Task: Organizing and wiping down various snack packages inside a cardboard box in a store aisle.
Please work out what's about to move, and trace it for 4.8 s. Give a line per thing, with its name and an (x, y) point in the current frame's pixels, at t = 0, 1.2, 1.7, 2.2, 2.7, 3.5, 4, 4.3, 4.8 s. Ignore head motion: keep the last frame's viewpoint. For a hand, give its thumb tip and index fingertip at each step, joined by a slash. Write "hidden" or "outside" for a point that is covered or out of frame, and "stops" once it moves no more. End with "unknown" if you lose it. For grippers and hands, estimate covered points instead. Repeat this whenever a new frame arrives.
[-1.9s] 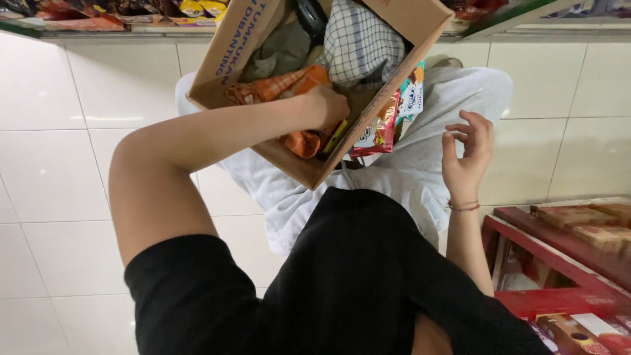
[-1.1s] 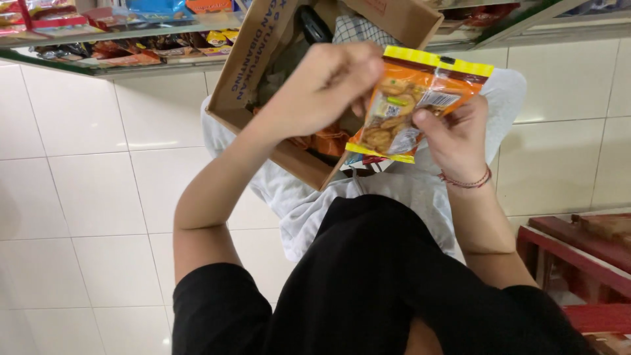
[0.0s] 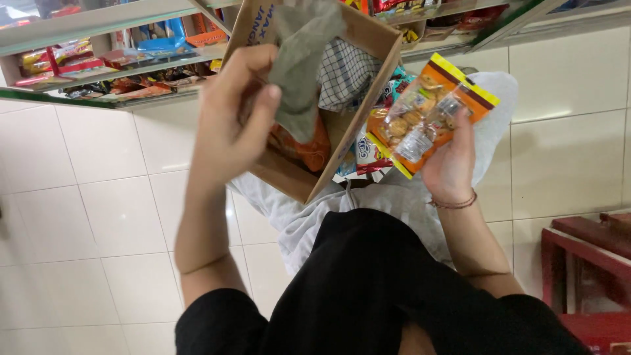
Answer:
orange and yellow snack packet: (430, 116) (405, 120) (441, 92) (446, 100) (406, 92) (364, 130) (427, 108) (422, 116) (380, 108)
olive green cloth: (301, 64) (396, 80) (408, 90) (359, 126) (391, 130) (419, 107) (289, 55) (275, 68) (275, 68)
orange plaid cloth: (304, 146) (304, 146) (304, 146) (304, 146) (304, 146) (304, 146) (304, 146) (277, 134) (317, 199)
left hand: (272, 90)/(275, 67) (368, 106)/(371, 71) (395, 139)/(419, 103) (366, 146)/(350, 77) (386, 134)/(383, 106) (408, 158)/(437, 143) (286, 100)/(297, 77) (280, 126)/(276, 116) (398, 190)/(383, 129)
right hand: (463, 109)/(441, 88) (418, 136)/(398, 97) (470, 117)/(430, 82) (525, 108)/(482, 75) (390, 175)/(422, 95) (475, 111)/(430, 73) (494, 91)/(453, 67) (472, 100)/(441, 77) (394, 138)/(393, 76)

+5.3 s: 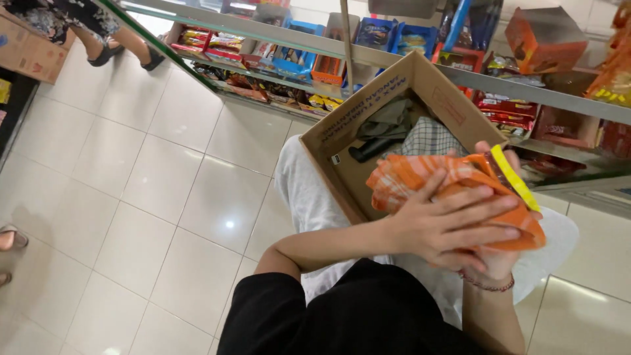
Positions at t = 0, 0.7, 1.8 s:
orange and yellow snack packet: (503, 176) (497, 185) (453, 198)
orange plaid cloth: (449, 192) (402, 166) (427, 144)
left hand: (481, 265)/(512, 227) (393, 146)/(397, 119) (444, 175)/(470, 156)
right hand: (544, 211)/(509, 151) (592, 207)/(558, 154) (488, 186)/(459, 158)

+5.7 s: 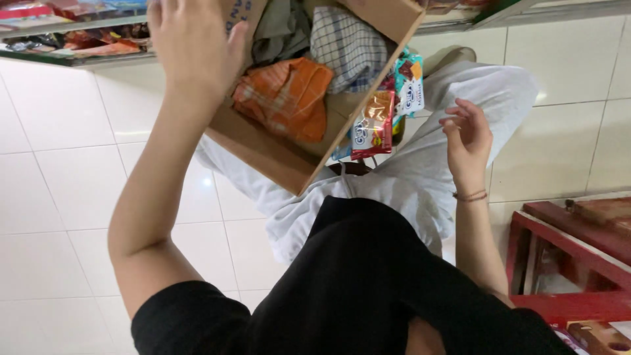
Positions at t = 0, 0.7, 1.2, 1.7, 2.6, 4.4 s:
open cardboard box: (306, 84) (330, 125) (294, 133) (291, 128) (268, 125) (79, 145)
olive green cloth: (280, 35) (255, 89) (248, 120) (276, 143) hidden hidden
orange plaid cloth: (286, 97) (286, 97) (286, 97) (279, 178) (275, 167) hidden
white checked cloth: (349, 47) (353, 41) (325, 73) (303, 98) (268, 83) hidden
right hand: (451, 122)/(460, 101) (298, 100)/(243, 65) (262, 98)/(234, 97) (293, 152)/(255, 142) (248, 134)/(225, 140) outside

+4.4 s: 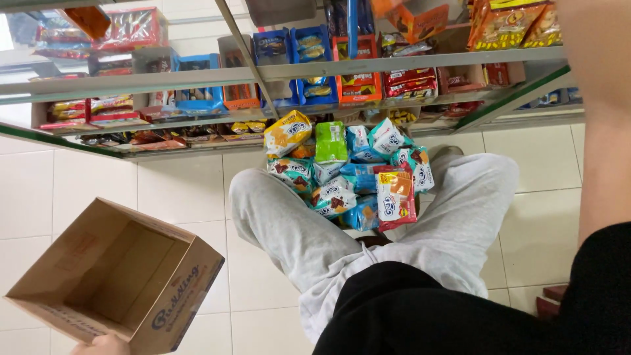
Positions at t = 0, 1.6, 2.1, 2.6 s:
open cardboard box: (116, 276) (352, 147) outside (580, 322)
right hand: (486, 120)/(499, 99) (417, 279)/(402, 251) outside outside

